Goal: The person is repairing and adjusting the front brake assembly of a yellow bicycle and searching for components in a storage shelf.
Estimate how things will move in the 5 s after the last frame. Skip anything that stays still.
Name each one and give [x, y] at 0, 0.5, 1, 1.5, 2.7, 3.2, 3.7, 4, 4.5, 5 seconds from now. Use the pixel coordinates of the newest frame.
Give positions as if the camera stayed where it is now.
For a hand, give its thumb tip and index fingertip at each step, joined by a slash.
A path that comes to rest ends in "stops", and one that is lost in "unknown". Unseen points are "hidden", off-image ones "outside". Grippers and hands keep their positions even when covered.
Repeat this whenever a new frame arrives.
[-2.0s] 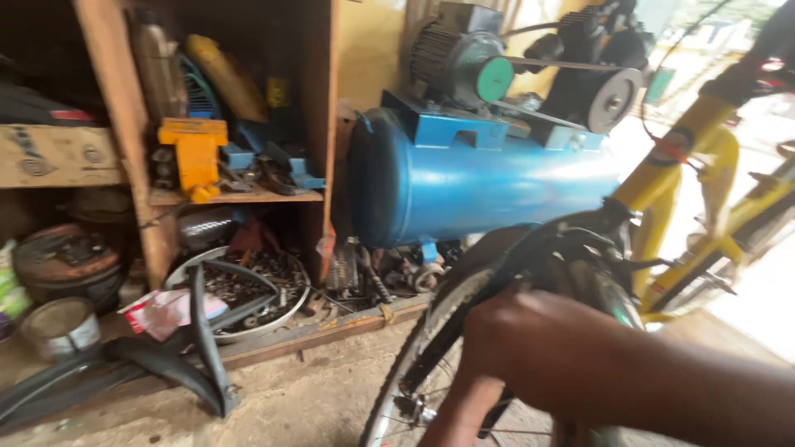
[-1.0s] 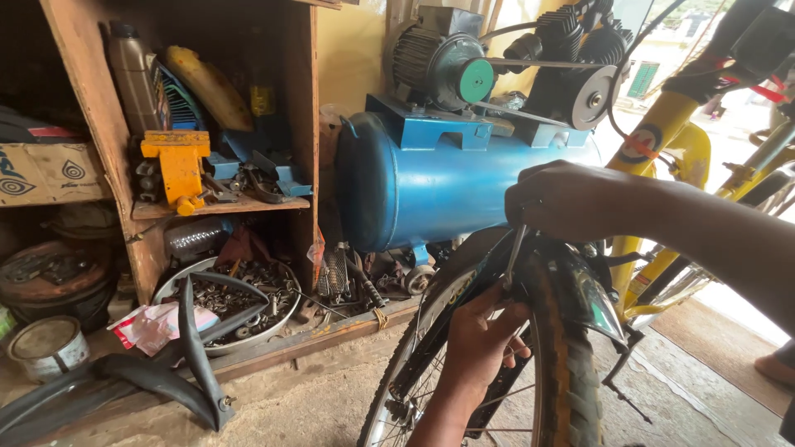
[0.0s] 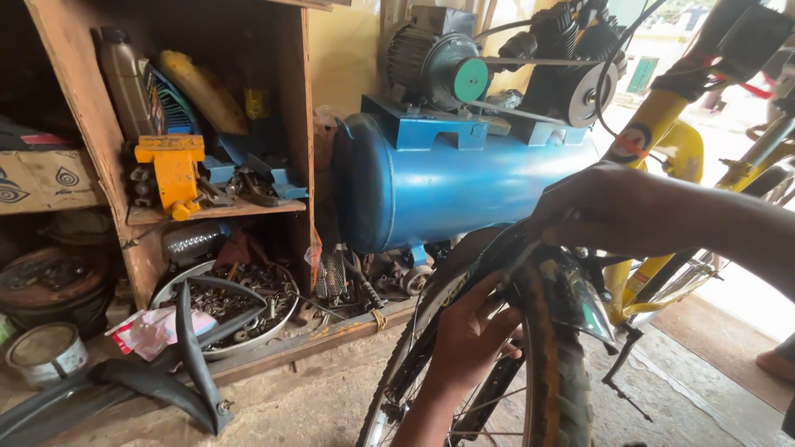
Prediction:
yellow bicycle: [621, 168] [598, 190] [612, 173] [608, 183] [617, 169] [606, 189] [618, 166] [617, 167] [596, 190] [629, 189]
small steel wrench: [524, 256] [527, 252] [531, 247] [529, 256] [523, 265] [519, 274] [520, 266] [521, 262] hidden hidden
left hand: [516, 313]/[505, 272] [518, 307]/[510, 271] [518, 311]/[508, 267] [518, 313]/[509, 270] [520, 316]/[509, 276] [520, 313]/[510, 277] [518, 316]/[505, 278] [518, 317]/[507, 278] [520, 311]/[506, 278] [548, 325]/[490, 283]
right hand: [544, 237]/[528, 234] [515, 343]/[489, 323] [549, 244]/[535, 235] [539, 255]/[530, 241] [544, 243]/[525, 240] [534, 274]/[508, 262] [547, 250]/[522, 245] [554, 240]/[520, 236] [538, 321]/[535, 317] [754, 194]/[718, 189]

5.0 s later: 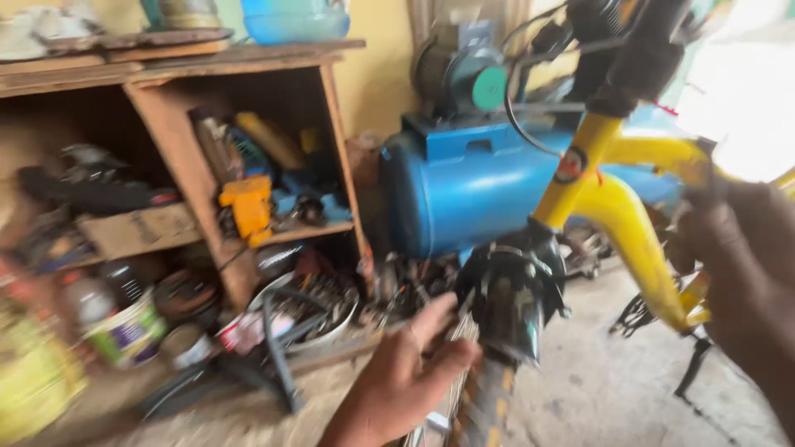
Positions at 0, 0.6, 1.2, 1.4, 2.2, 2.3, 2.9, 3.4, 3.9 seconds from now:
yellow bicycle: [578, 211] [575, 183] [589, 184] [598, 186] [606, 196] [612, 185] [629, 188] [611, 183] [589, 178]
small steel wrench: hidden [617, 286] [567, 308] [575, 310] [644, 273] [565, 237] [523, 251] [524, 292] [526, 322]
left hand: [474, 349]/[452, 302] [466, 278]/[449, 261] [497, 266]/[483, 247] [501, 269]/[495, 235] [496, 272]/[508, 242] [496, 273]/[508, 241] [518, 262]/[523, 245] [485, 438]/[450, 347] [383, 331]/[374, 268]
right hand: [703, 217]/[682, 206] [589, 285]/[568, 304] [528, 322]/[537, 313] [537, 327]/[541, 306] [630, 276]/[625, 236] [585, 246]/[562, 214] [566, 251]/[551, 245] [658, 260]/[623, 272] [520, 329]/[496, 316]

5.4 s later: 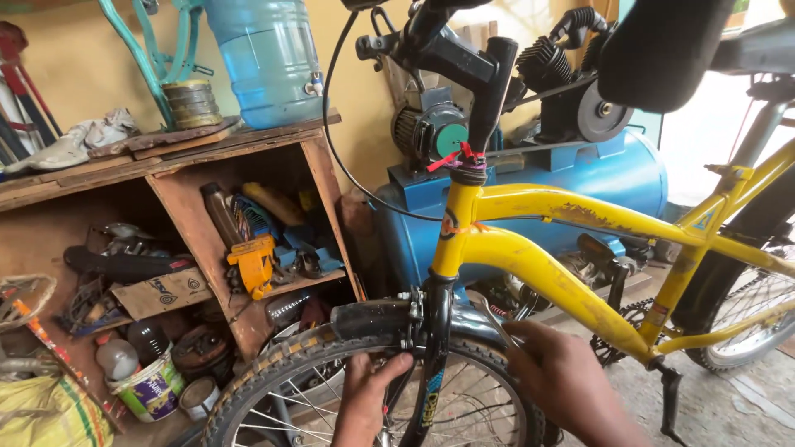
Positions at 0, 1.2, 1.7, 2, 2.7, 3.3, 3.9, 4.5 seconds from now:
yellow bicycle: [497, 251] [509, 247] [479, 243] [474, 229] [484, 246] [483, 237] [480, 246] [486, 243]
small steel wrench: [491, 318] [481, 313] [436, 295] [404, 281] [389, 298] [396, 292] [386, 311] [405, 293]
left hand: [406, 358]/[387, 329] [412, 360]/[401, 331] [408, 357]/[400, 324] [404, 361]/[396, 324] [409, 358]/[396, 328] [406, 359]/[394, 333] [397, 357]/[395, 332] [405, 366]/[398, 345]
right hand: [504, 356]/[503, 330] [499, 334]/[506, 315] [469, 275]/[469, 257] [415, 278]/[420, 261] [389, 320]/[395, 303] [409, 282]/[415, 278] [392, 349]/[392, 322] [428, 288]/[423, 273]

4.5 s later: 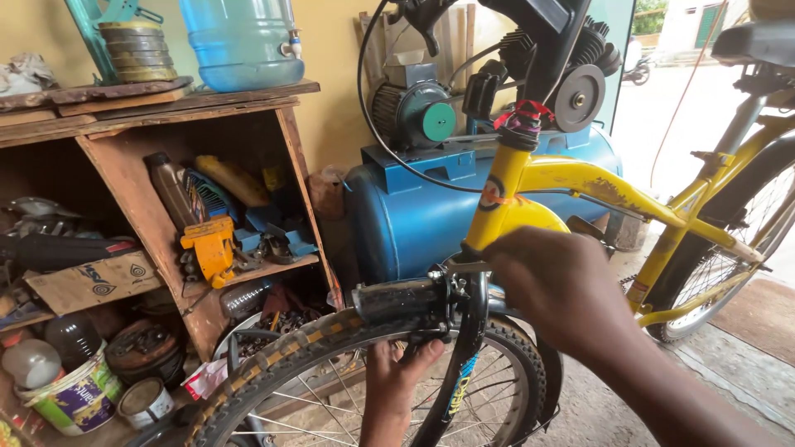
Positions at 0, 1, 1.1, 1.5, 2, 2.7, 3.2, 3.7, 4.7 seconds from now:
yellow bicycle: [522, 217] [522, 221] [524, 220] [527, 226] [531, 227] [533, 226] [532, 225] [529, 235] [533, 233]
small steel wrench: [472, 266] [442, 267] [445, 268] [531, 302] [516, 297] [519, 294] [510, 310] [555, 281] hidden
left hand: [442, 349]/[424, 328] [439, 343]/[416, 315] [440, 347]/[419, 317] [443, 345]/[418, 316] [441, 341]/[402, 315] [452, 349]/[430, 320] [445, 343]/[414, 315] [442, 359]/[415, 330] [378, 345]/[350, 318]
right hand: [504, 258]/[488, 244] [460, 269]/[455, 260] [468, 265]/[463, 260] [570, 318]/[554, 301] [534, 333]/[529, 305] [546, 316]/[539, 300] [520, 350]/[524, 313] [591, 277]/[577, 271] [500, 438]/[492, 429]

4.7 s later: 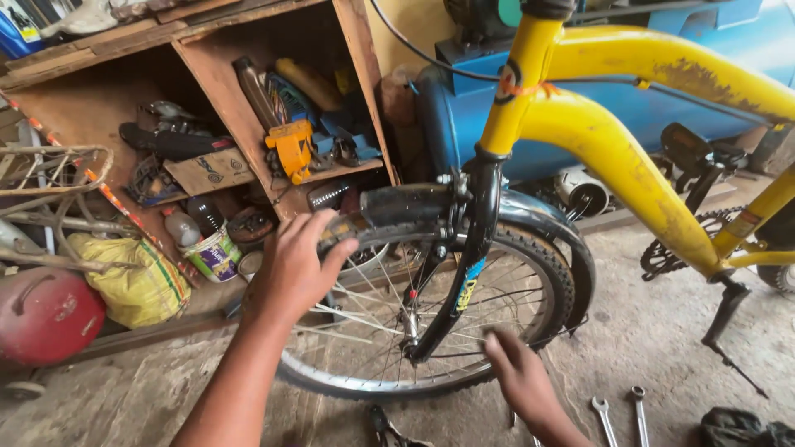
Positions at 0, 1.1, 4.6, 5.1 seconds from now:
yellow bicycle: [553, 130] [539, 97] hidden hidden
left hand: [352, 239]/[333, 211] [196, 398]/[182, 390] outside outside
right hand: [488, 343]/[490, 334] [507, 230]/[461, 245] unknown

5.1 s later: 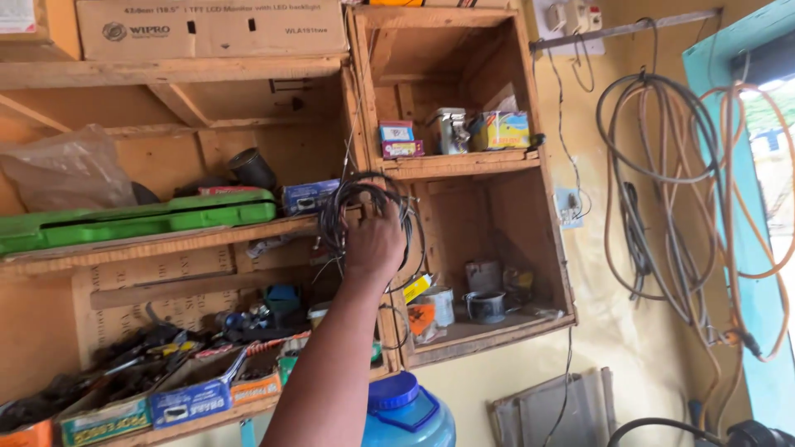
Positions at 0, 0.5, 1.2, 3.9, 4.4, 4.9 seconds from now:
bundle of red and black cables: [370, 205] [370, 205] hidden [374, 298] outside outside
left hand: [391, 224]/[385, 206] [357, 314]/[371, 296] outside [380, 257]/[377, 249] outside outside

